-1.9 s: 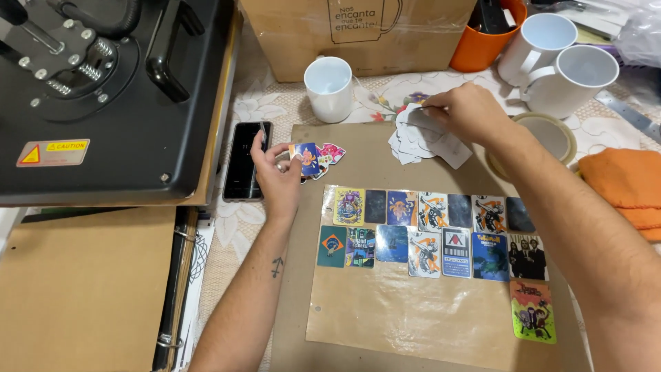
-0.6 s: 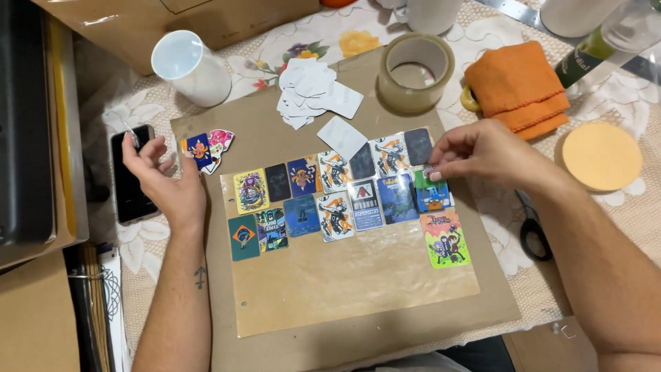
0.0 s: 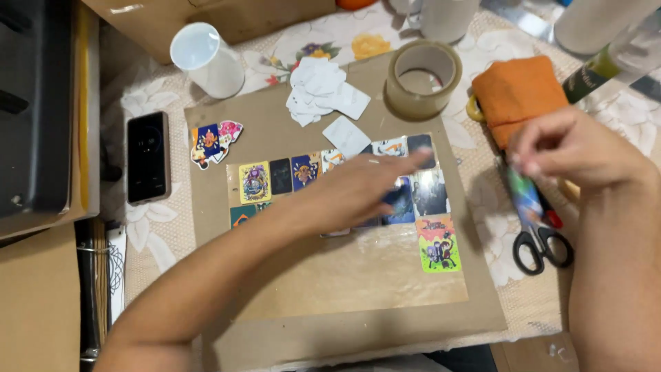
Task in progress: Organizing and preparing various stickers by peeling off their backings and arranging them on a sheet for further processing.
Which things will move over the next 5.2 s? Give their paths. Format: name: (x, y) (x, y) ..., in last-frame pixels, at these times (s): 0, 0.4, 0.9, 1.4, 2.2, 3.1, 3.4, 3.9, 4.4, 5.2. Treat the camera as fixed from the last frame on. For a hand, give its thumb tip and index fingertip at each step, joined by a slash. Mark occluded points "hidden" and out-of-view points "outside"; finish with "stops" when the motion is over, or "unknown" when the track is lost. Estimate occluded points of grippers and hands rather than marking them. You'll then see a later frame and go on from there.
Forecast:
blue and green cartoon sticker: (525, 194) (542, 223) (437, 190) (427, 192) (427, 192) (379, 270) stops
black and white photo sticker: (430, 193) (425, 195) (359, 133) (257, 156) stops
black-handled scissors: (535, 229) (535, 229) (535, 229) (535, 229) (535, 229) (535, 229) (529, 218) (568, 213) (513, 260) (347, 294)
small strip of clear tape: hidden (490, 159) (359, 135) (209, 108) hidden hidden (364, 216) (363, 212) (354, 211) (338, 208)
left hand: (390, 214)/(425, 154) (424, 198)/(481, 159) (353, 130)/(347, 70) (240, 160)/(199, 116) (257, 152)/(248, 122) (335, 227)/(340, 214) (350, 230)/(356, 219) (348, 226)/(353, 212) (346, 229)/(351, 211) (322, 232)/(329, 218)
right hand: (527, 175)/(521, 170) (532, 197)/(528, 188) (446, 175)/(446, 165) (431, 180)/(427, 150) (429, 183)/(429, 167) (463, 224)/(465, 212) (556, 241)/(551, 201) (584, 233)/(580, 215) (506, 250)/(486, 226) (356, 320)/(373, 276)

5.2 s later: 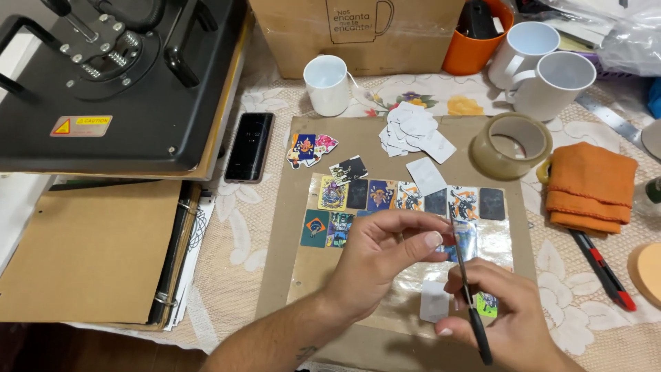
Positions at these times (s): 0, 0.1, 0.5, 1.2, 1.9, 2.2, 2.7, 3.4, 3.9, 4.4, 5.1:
blue and green cartoon sticker: (434, 301) (434, 301) (434, 301) (434, 301) (436, 303) (435, 303) (458, 293) (523, 206) (489, 249) (495, 247) (495, 247)
black-handled scissors: (467, 291) (467, 290) (466, 278) (472, 264) (600, 291) (597, 292) (592, 286) (639, 252) stops
left hand: (438, 239)/(444, 229) (439, 238)/(446, 231) (438, 238)/(445, 229) (446, 230)/(455, 206) (433, 302)/(459, 305) (430, 299)/(456, 303) (445, 294)/(442, 233) (474, 243)/(449, 177) (475, 252)/(487, 197) (475, 254)/(498, 215) (471, 253)/(499, 219)
right hand: (435, 329)/(452, 297) (434, 325)/(452, 294) (432, 306)/(458, 294) (468, 265)/(487, 256) (579, 314)/(605, 303) (578, 312)/(604, 305) (607, 328)/(599, 291) (544, 205)/(545, 190) (504, 237)/(514, 213) (508, 233)/(517, 209) (501, 235)/(516, 221)

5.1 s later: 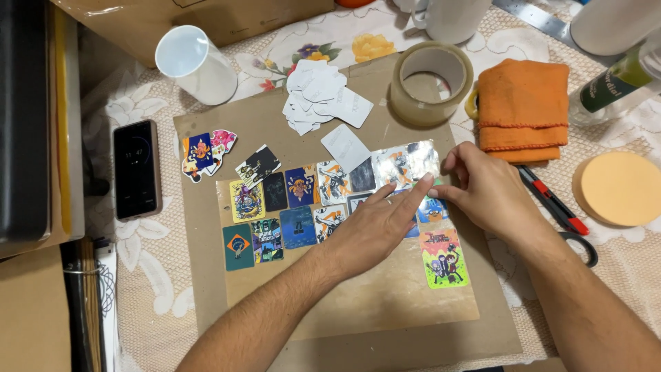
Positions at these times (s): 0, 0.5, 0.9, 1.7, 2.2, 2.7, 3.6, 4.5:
black-handled scissors: (568, 240) (568, 240) (568, 240) (568, 240) (568, 240) (533, 269) outside (455, 292)
small strip of clear tape: hidden hidden hidden (406, 189) (400, 188) (400, 192) (433, 225) hidden
left hand: (408, 222)/(426, 179) (385, 227)/(434, 188) (410, 215)/(412, 170) (393, 189)/(397, 186) (391, 192)/(393, 188) (387, 196)/(394, 186) (406, 238)/(414, 229) (406, 236)/(398, 219)
right hand: (436, 192)/(448, 172) (463, 219)/(474, 217) (439, 184)/(439, 169) (420, 188)/(421, 189) (545, 221)/(534, 193) (557, 279)/(558, 229) (424, 330)/(442, 304) (454, 257)/(460, 245)

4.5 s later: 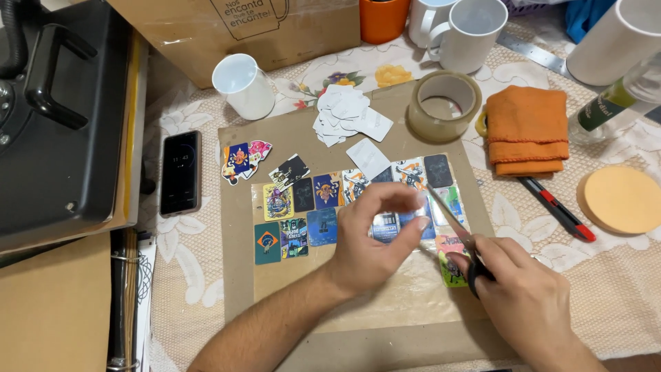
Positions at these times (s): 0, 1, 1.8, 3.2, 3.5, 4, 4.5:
black-handled scissors: (468, 243) (549, 221) stops
pink and lime cartoon sticker: (452, 260) (458, 262) (494, 304) (491, 324) (470, 244) (457, 255) (456, 257)
left hand: (425, 219)/(418, 204) (415, 208)/(410, 178) (465, 323)/(461, 322) (458, 304)/(474, 289) (463, 289)/(402, 202) (446, 258)/(445, 200) (449, 281)/(455, 217)
right hand: (467, 254)/(473, 243) (463, 284)/(465, 232) (541, 333)/(510, 309) (508, 311)/(495, 301) (491, 248)/(487, 237) (468, 247)/(470, 213) (463, 247)/(466, 215)

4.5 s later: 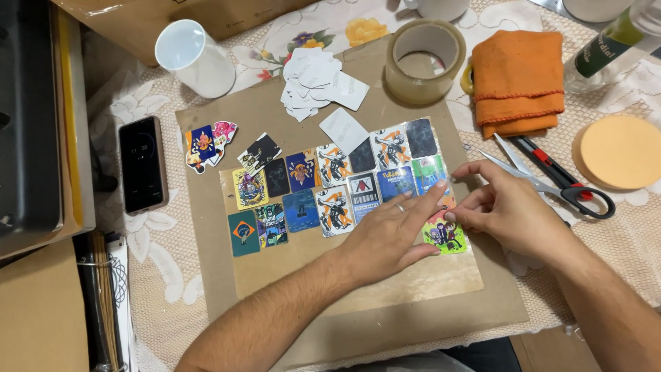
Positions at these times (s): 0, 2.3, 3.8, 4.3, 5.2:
dark green sticker with white back: (343, 130) (353, 139) hidden (313, 186) (351, 235)
left hand: (437, 253)/(440, 187) (326, 145)/(338, 131) (308, 111)/(306, 114) (298, 213)/(302, 178) (284, 278)/(308, 169)
right hand: (451, 217)/(453, 183) (435, 113)/(468, 27) (407, 141)/(412, 71) (391, 368)/(365, 294) (390, 347)/(340, 256)

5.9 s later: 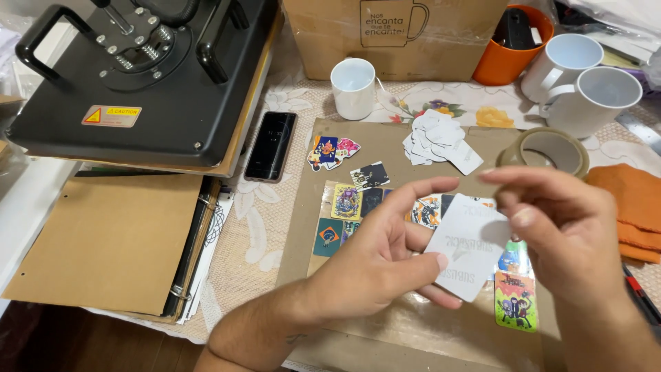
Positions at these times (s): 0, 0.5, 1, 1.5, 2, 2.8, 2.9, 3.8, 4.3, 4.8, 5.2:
dark green sticker with white back: (468, 247) (490, 253) (481, 291) (482, 299) (489, 296) (491, 301) (491, 301) (489, 302) (486, 298) (494, 302) hidden
left hand: (447, 262)/(460, 184) (461, 252)/(480, 206) (462, 311)/(457, 311) (477, 321)/(489, 314) (473, 322)/(492, 313) (477, 317)/(495, 312) (480, 315)/(497, 310) (481, 321)/(492, 310) (475, 344)/(483, 309) outside/(512, 310) (474, 368)/(516, 314)
right hand: (511, 209)/(490, 188) (496, 232)/(489, 219) (502, 273)/(487, 268) (491, 277)/(480, 273) (520, 258)/(515, 254) (492, 276)/(496, 279) (493, 276)/(495, 278) (492, 278)/(494, 278) (506, 302)/(525, 294) (537, 297)/(557, 303) (518, 276)/(542, 288)

